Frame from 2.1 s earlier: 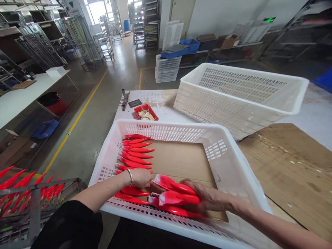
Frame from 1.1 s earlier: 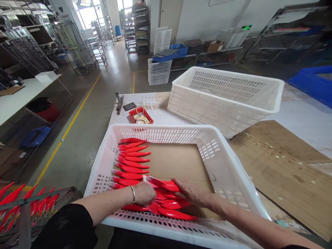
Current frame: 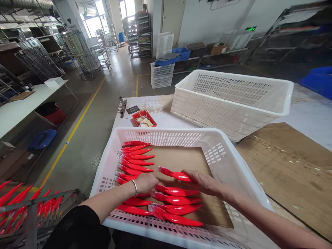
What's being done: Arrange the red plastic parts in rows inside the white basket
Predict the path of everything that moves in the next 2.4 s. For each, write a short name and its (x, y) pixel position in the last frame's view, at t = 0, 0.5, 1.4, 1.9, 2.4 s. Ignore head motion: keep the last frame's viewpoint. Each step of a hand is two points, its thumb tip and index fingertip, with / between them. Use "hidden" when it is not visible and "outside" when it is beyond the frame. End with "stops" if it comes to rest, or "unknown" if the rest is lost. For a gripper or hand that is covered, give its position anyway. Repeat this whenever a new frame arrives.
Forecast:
bunch of red plastic parts: (175, 181) (171, 189) (164, 191) stops
left hand: (155, 190)/(155, 188) (157, 193)/(155, 192) outside outside outside

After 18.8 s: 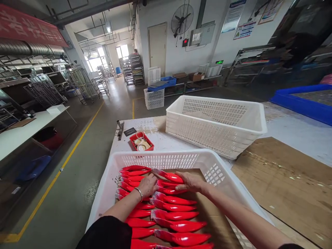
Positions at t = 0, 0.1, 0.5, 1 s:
right hand: (176, 189)/(176, 181) (174, 187)/(175, 181) (176, 182)/(173, 176) (174, 181)/(171, 178)

